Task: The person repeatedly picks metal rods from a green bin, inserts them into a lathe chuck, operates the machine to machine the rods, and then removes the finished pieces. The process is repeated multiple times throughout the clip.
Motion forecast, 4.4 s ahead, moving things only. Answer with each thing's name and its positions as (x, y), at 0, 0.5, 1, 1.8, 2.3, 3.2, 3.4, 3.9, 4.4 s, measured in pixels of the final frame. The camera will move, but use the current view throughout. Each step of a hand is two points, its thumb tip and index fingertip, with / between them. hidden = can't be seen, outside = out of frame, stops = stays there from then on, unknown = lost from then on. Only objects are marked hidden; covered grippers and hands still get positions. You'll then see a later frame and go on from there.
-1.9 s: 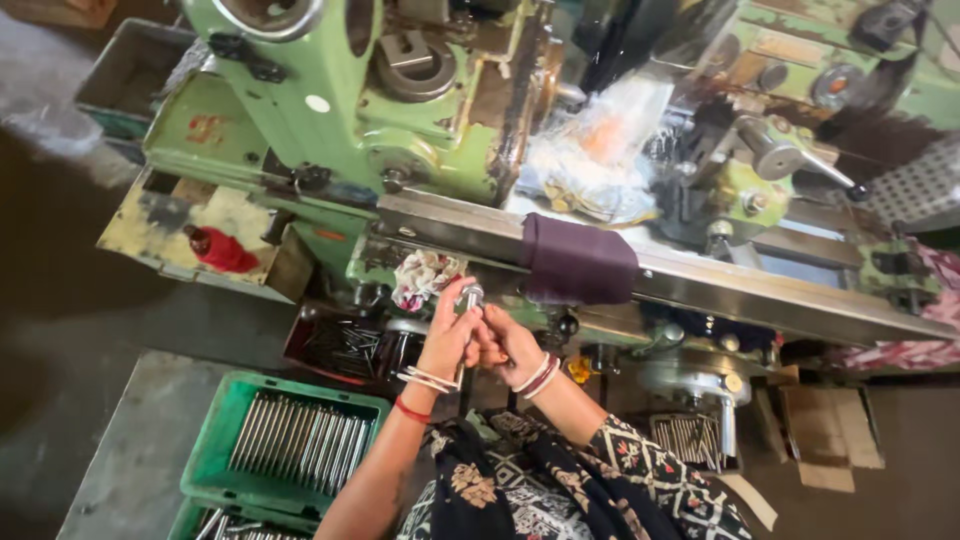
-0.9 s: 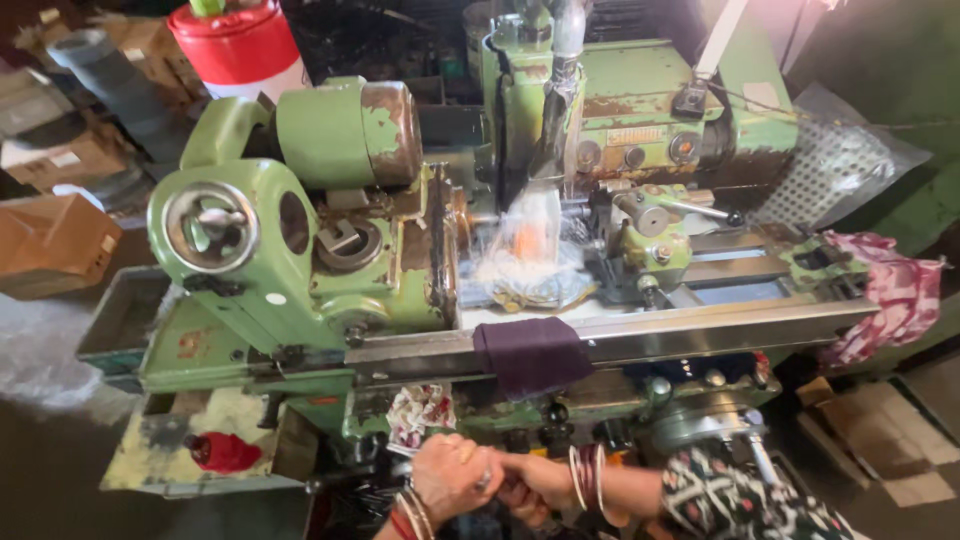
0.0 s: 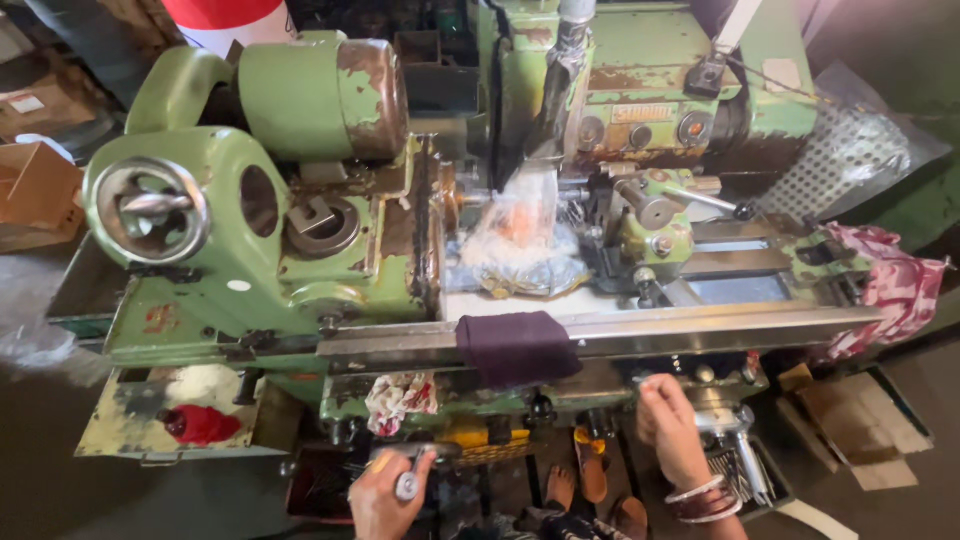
steel lever with black ball knob: (708, 201) (708, 201) (708, 201) (708, 201) (694, 214) stops
round steel clamp collar with pin: (406, 484) (444, 450) (491, 430) (499, 202) (500, 214) (493, 214) (493, 214) (489, 211) (486, 226)
small steel hex key: (642, 381) (710, 345) (779, 361) hidden hidden hidden hidden hidden hidden
steel rod: hidden (563, 196) (563, 196) (563, 196) (560, 195) (556, 194) (557, 194) (552, 191) (548, 218)
left hand: (430, 454)/(406, 478) (470, 418)/(441, 441) (520, 395)/(493, 412) (525, 188)/(528, 189) (508, 196)/(509, 206) (502, 198)/(501, 208) (502, 198)/(502, 205) (499, 190)/(502, 196) (490, 201)/(492, 206)
right hand: (647, 391)/(646, 398) (714, 350)/(709, 351) (762, 356)/(765, 354) (746, 198)/(737, 197) (715, 235)/(712, 228) stops

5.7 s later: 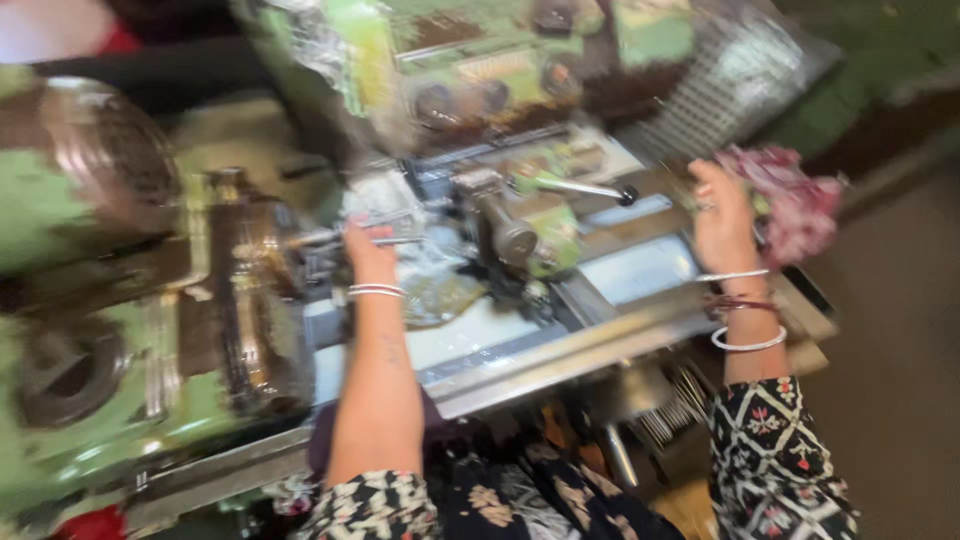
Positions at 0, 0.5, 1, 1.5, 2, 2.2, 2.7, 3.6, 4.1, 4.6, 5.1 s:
round steel clamp collar with pin: hidden hidden outside (302, 527) outside outside outside outside (309, 538) (376, 440) (379, 432)
steel rod: (393, 241) (395, 209) stops
left hand: (354, 212)/(362, 212) (421, 246)/(383, 240) (142, 529)/(128, 524) (310, 537)/(279, 533) outside outside outside outside outside outside outside
right hand: (704, 194)/(696, 174) (682, 317)/(689, 310) (494, 456)/(491, 456) (328, 499)/(336, 507) (342, 524)/(349, 538) (329, 515)/(337, 527) (335, 508)/(338, 516) (342, 518)/(340, 535) (329, 491)/(329, 495) (391, 439)/(399, 445) (393, 430)/(400, 438)

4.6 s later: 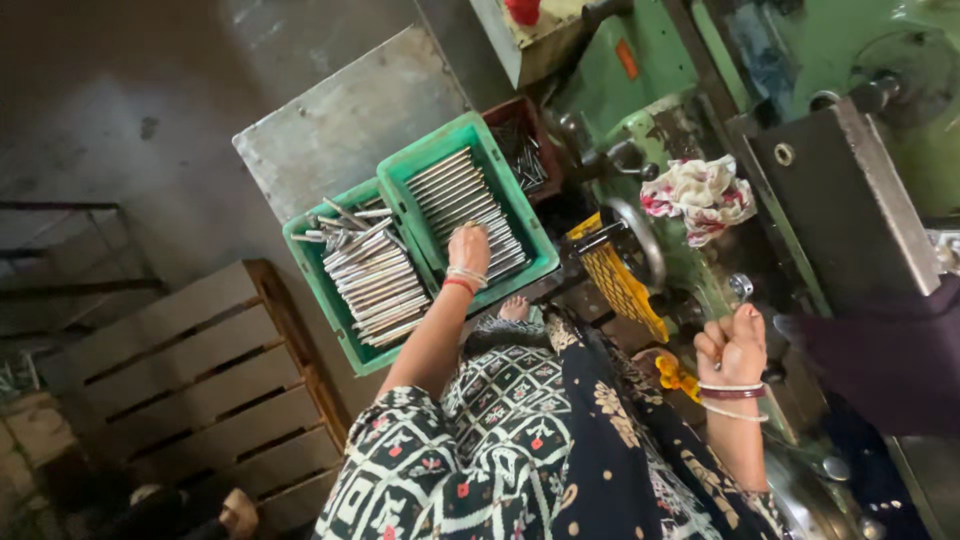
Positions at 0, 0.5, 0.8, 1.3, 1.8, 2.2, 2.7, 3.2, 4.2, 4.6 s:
round steel clamp collar with pin: (739, 287) (742, 285) (736, 280) (692, 244) (687, 278) (683, 306) (677, 343) outside outside outside
small steel hex key: (737, 307) (736, 306) (724, 302) hidden hidden hidden (695, 370) outside hidden hidden
steel rod: hidden (345, 218) (343, 198) (624, 275) (628, 243) (631, 214) hidden hidden outside outside
left hand: (483, 230)/(485, 235) (392, 219)/(380, 217) (340, 169)/(344, 160) (685, 264)/(704, 231) (710, 271)/(723, 244) (684, 320)/(669, 304) (682, 354)/(664, 330) outside outside outside
right hand: (748, 305)/(738, 313) (750, 301)/(736, 307) (733, 297)/(725, 301) (687, 261)/(673, 267) (728, 246)/(712, 251) (663, 285)/(649, 310) (712, 365)/(696, 375) outside outside outside

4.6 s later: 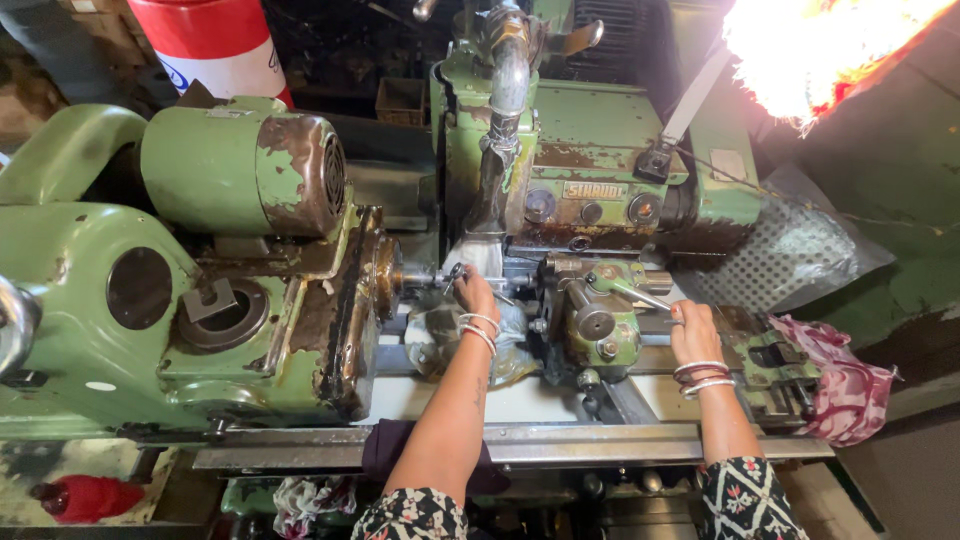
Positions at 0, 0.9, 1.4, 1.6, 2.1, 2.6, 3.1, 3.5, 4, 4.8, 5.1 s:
round steel clamp collar with pin: hidden hidden hidden hidden hidden hidden hidden (267, 371) (319, 530) outside outside
round steel clamp collar with pin: (458, 273) (458, 271) (447, 284) (443, 281) (439, 281) (431, 287) (432, 291) (432, 295) (432, 295) hidden hidden
steel rod: (495, 280) (495, 281) (488, 307) (485, 306) (478, 300) (467, 305) hidden hidden hidden outside outside
steel rod: (499, 297) (496, 289) (486, 292) (476, 287) (477, 283) (475, 287) (477, 289) (477, 289) (477, 289) hidden hidden
left hand: (464, 257)/(466, 260) (465, 255)/(472, 262) (441, 260)/(452, 263) (437, 261)/(450, 261) (434, 258)/(452, 260) (438, 263)/(452, 265) (497, 315)/(465, 305) (301, 375)/(280, 366) outside/(297, 529) outside outside
right hand: (678, 315)/(674, 306) (677, 308)/(674, 307) (678, 300)/(681, 304) (679, 302)/(679, 306) (668, 335)/(668, 329) (719, 329)/(712, 313) (745, 481)/(752, 456) (657, 515)/(660, 504) (378, 507)/(376, 518) outside (317, 536)/outside

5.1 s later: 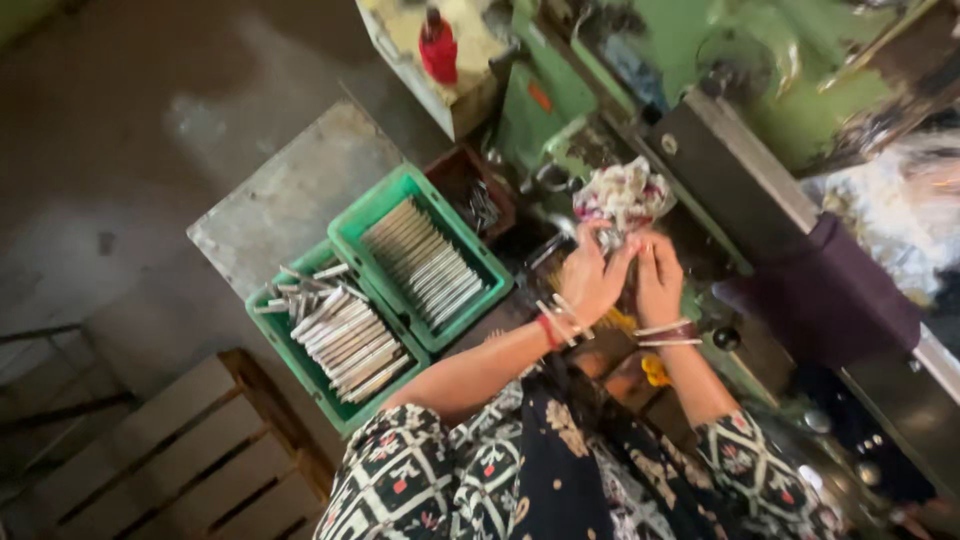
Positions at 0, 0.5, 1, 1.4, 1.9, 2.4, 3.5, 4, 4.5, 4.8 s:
round steel clamp collar with pin: (610, 240) (690, 243) (716, 267) (693, 271) (645, 227) (654, 230) (564, 243) (688, 280) (831, 298) outside
small steel hex key: hidden (691, 263) (713, 285) hidden hidden hidden (860, 445) outside outside outside
steel rod: (590, 261) (464, 268) hidden hidden hidden hidden hidden hidden hidden hidden
steel rod: hidden hidden (299, 269) (332, 240) (603, 279) hidden hidden hidden hidden outside
left hand: (633, 243)/(605, 220) (469, 274)/(472, 267) (346, 257)/(343, 258) (356, 215)/(355, 200) (647, 243)/(658, 213) (671, 250)/(666, 212) (601, 242)/(567, 244) (727, 282)/(688, 275) (889, 302)/(842, 284) outside
right hand: (646, 245)/(636, 246) (701, 259)/(692, 264) (725, 279)/(710, 285) (694, 283)/(686, 286) (650, 246)/(634, 256) (669, 242)/(656, 251) (850, 440)/(834, 438) outside/(950, 485) outside outside

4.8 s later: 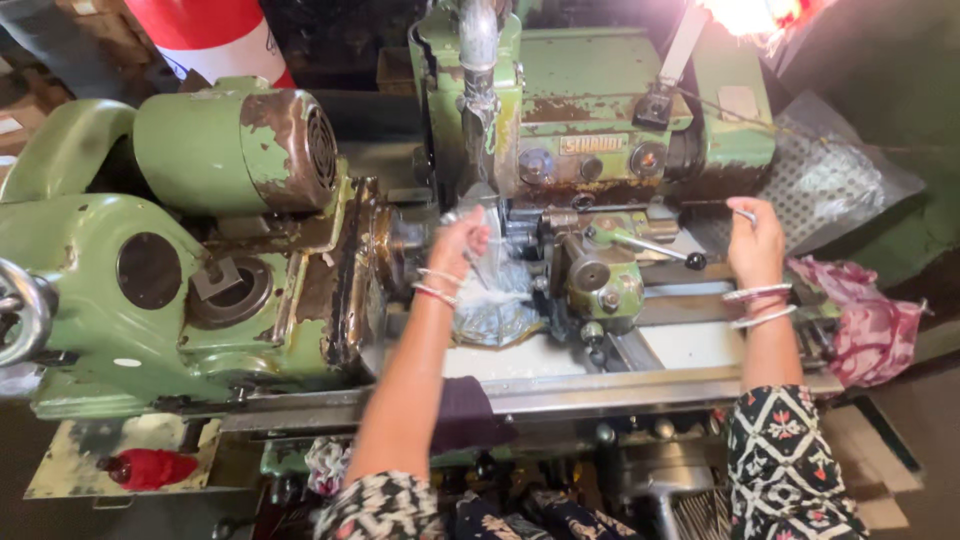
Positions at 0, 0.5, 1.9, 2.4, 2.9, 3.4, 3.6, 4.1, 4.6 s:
round steel clamp collar with pin: (451, 222) (465, 236) (453, 236) (450, 233) (447, 237) (439, 241) stops
small steel hex key: (744, 214) hidden hidden hidden hidden hidden hidden hidden (755, 282)
steel rod: (488, 243) (506, 239) (489, 241) (490, 238) (488, 249) (485, 258) (486, 256) (483, 255) (481, 262)
steel rod: (475, 270) hidden (497, 253) (493, 248) (486, 243) stops
left hand: (473, 207)/(479, 230) (468, 219)/(476, 226) (455, 221)/(457, 227) (458, 216)/(465, 222) (450, 219)/(452, 228) (437, 221)/(446, 224) (441, 222)/(454, 227) (436, 227)/(449, 226) (439, 228)/(446, 230)
right hand: (736, 211)/(731, 208) (685, 257)/(679, 248) (683, 263)/(679, 253) (683, 262)/(680, 253) (679, 261)/(677, 262) (687, 248)/(682, 247) (680, 260)/(675, 260) (673, 274)/(673, 271) (765, 282)/(760, 244)

